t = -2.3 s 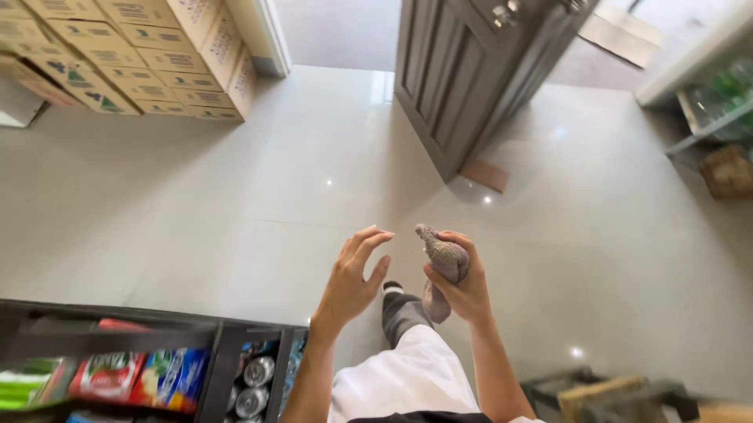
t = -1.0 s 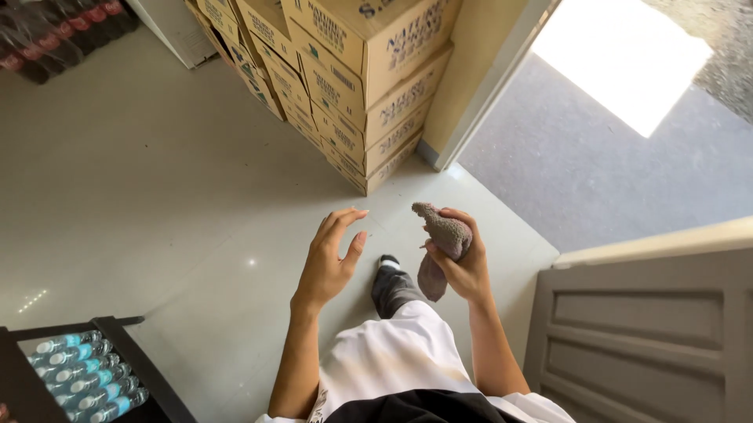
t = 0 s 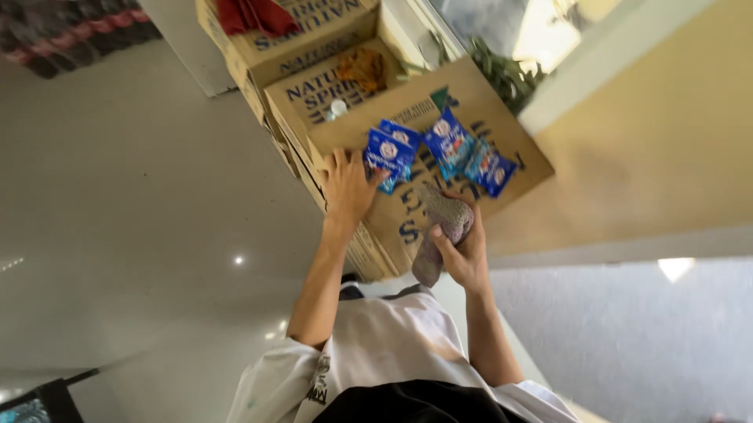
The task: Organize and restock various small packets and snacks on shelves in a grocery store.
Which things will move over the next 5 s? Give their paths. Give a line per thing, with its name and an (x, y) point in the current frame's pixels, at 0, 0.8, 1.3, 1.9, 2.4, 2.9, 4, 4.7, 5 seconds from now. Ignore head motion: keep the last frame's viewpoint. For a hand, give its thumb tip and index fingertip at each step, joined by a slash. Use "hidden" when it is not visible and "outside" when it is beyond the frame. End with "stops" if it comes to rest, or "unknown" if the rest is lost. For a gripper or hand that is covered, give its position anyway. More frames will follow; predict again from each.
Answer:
gray-purple cleaning cloth: (445, 223) (424, 200) (447, 204) (457, 200) (445, 193) (458, 158) (469, 188) (435, 257) (439, 243)
blue Bear Brand milk sachet: (387, 157) (427, 250) (459, 278) (447, 257) (430, 254) (444, 225) (430, 198) stops
blue Bear Brand milk sachet: (402, 137) (402, 137) (402, 137) (402, 137) (402, 137) (402, 137) (438, 212) (420, 241) (435, 248)
left hand: (385, 169)/(350, 146) (447, 264)/(401, 219) (495, 289)/(434, 230) (445, 252)/(422, 224) (398, 252)/(410, 214) (467, 238)/(428, 197) (442, 216)/(415, 191) (451, 281)/(397, 214) (476, 297)/(417, 212)
right hand: (432, 226)/(448, 195) (416, 231)/(421, 188) (450, 219)/(454, 182) (467, 199)/(451, 176) (426, 226)/(435, 195) (453, 171)/(467, 147) (449, 206)/(457, 169) (444, 248)/(464, 199) (444, 237)/(459, 199)

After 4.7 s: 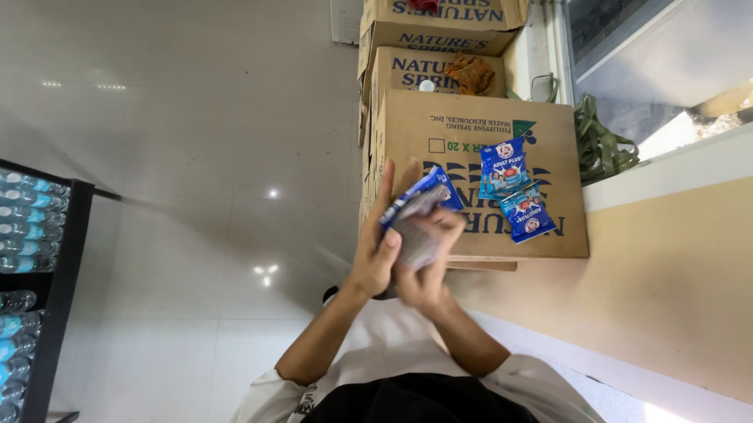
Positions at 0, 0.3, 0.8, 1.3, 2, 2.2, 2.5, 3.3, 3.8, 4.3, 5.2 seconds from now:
gray-purple cleaning cloth: (419, 235) (431, 226) (470, 216) (487, 194) (507, 202) (501, 201) (474, 209) (160, 373) outside outside outside
blue Bear Brand milk sachet: (448, 194) (448, 194) (448, 194) (448, 194) (448, 194) (448, 194) (451, 193) outside outside outside outside
blue Bear Brand milk sachet: (411, 197) (418, 205) (435, 227) (439, 229) (442, 178) (440, 180) (432, 205) outside outside outside outside
left hand: (415, 248)/(410, 176) (427, 270)/(426, 181) (436, 229)/(424, 184) (447, 243)/(439, 201) (455, 205)/(433, 149) (454, 193)/(438, 155) (437, 220)/(402, 177) outside/(93, 419) outside outside outside
right hand: (432, 232)/(477, 200) (438, 222)/(472, 199) (470, 223)/(480, 187) (457, 208)/(486, 188) (506, 202)/(525, 188) (498, 206)/(513, 188) (474, 209)/(486, 190) (156, 379)/(150, 338) outside outside outside

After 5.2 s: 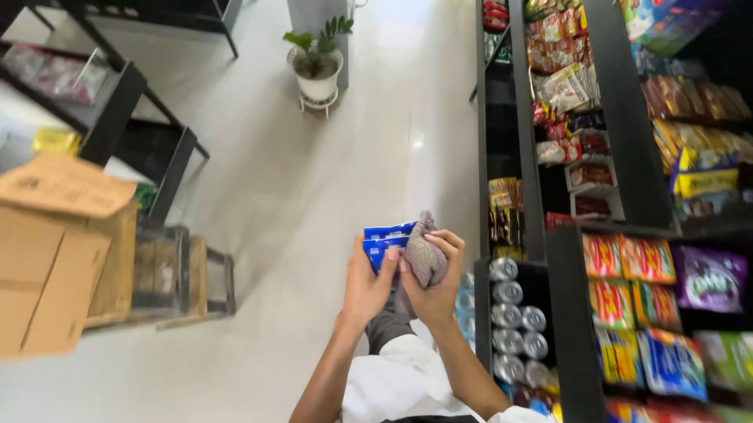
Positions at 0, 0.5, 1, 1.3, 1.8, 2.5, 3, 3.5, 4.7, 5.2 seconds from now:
gray-purple cleaning cloth: (425, 256) (427, 39) outside outside outside outside outside outside outside outside
blue Bear Brand milk sachet: (388, 235) (398, 26) outside outside outside outside outside outside hidden hidden
blue Bear Brand milk sachet: (386, 254) (395, 54) outside outside outside outside outside outside hidden hidden
left hand: (386, 246)/(378, 246) (402, 50)/(391, 43) outside outside outside outside outside outside outside outside
right hand: (401, 266)/(425, 241) (413, 43)/(436, 18) outside outside outside outside outside outside outside outside

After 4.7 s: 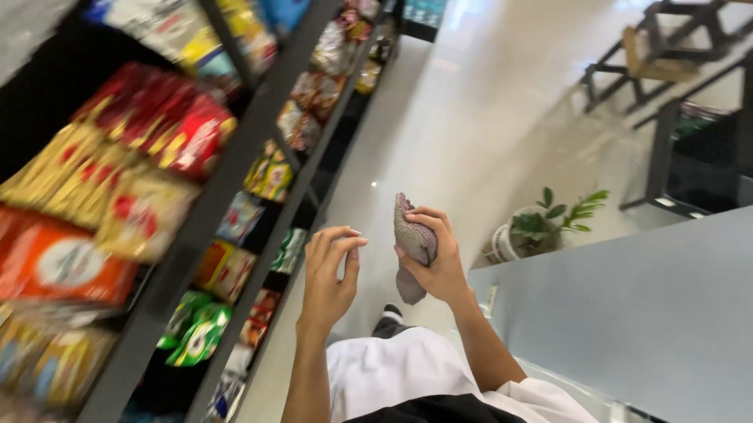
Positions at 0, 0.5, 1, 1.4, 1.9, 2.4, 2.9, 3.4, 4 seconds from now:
gray-purple cleaning cloth: (413, 241) (529, 94) outside outside outside outside outside outside outside
left hand: (357, 250)/(362, 242) (475, 75)/(483, 66) outside outside outside outside outside outside outside
right hand: (399, 252)/(410, 219) (511, 97)/(535, 74) outside outside outside outside outside outside outside

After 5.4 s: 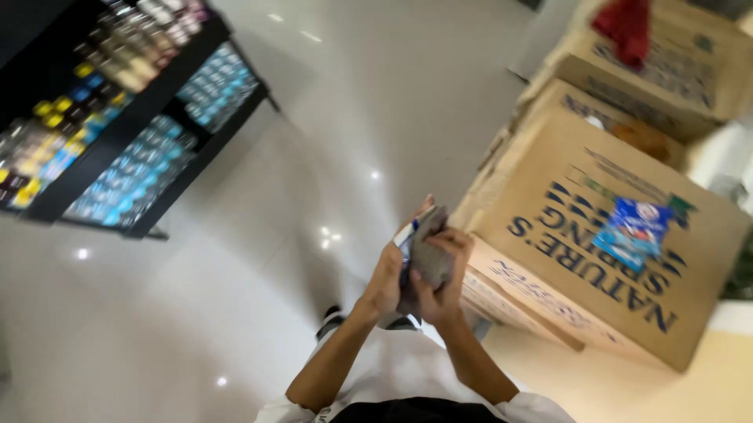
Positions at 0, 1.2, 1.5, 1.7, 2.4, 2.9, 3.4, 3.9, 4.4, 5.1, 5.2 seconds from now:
gray-purple cleaning cloth: (429, 258) outside outside outside outside outside outside outside outside outside outside
blue Bear Brand milk sachet: (406, 239) outside outside outside outside outside outside outside outside outside outside
left hand: (401, 255)/(429, 210) outside outside outside outside outside outside outside outside outside outside
right hand: (420, 263)/(439, 236) outside outside outside outside outside outside outside outside outside outside

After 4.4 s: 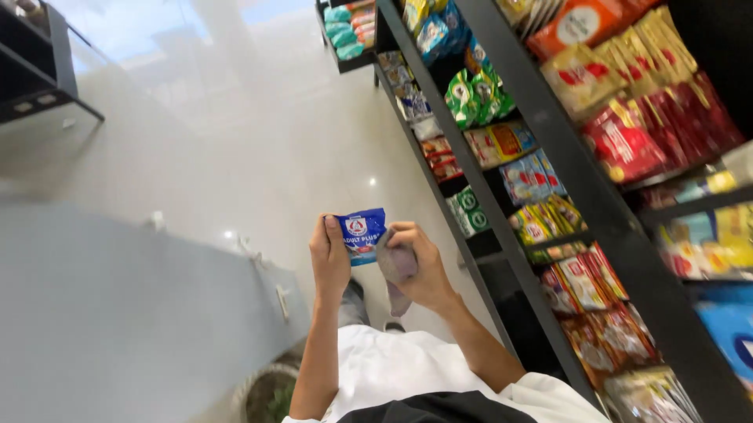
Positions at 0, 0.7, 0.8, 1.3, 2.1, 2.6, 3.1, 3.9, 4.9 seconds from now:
gray-purple cleaning cloth: (397, 258) (402, 21) outside outside outside (456, 107) (486, 364) outside outside
blue Bear Brand milk sachet: (361, 236) outside outside outside outside outside hidden hidden hidden
left hand: (329, 216)/(343, 224) outside outside outside outside (483, 4)/(494, 4) (537, 340)/(545, 354) outside unknown
right hand: (381, 268)/(394, 240) (383, 23)/(405, 3) outside outside outside (451, 98)/(476, 104) (495, 346)/(507, 382) outside unknown

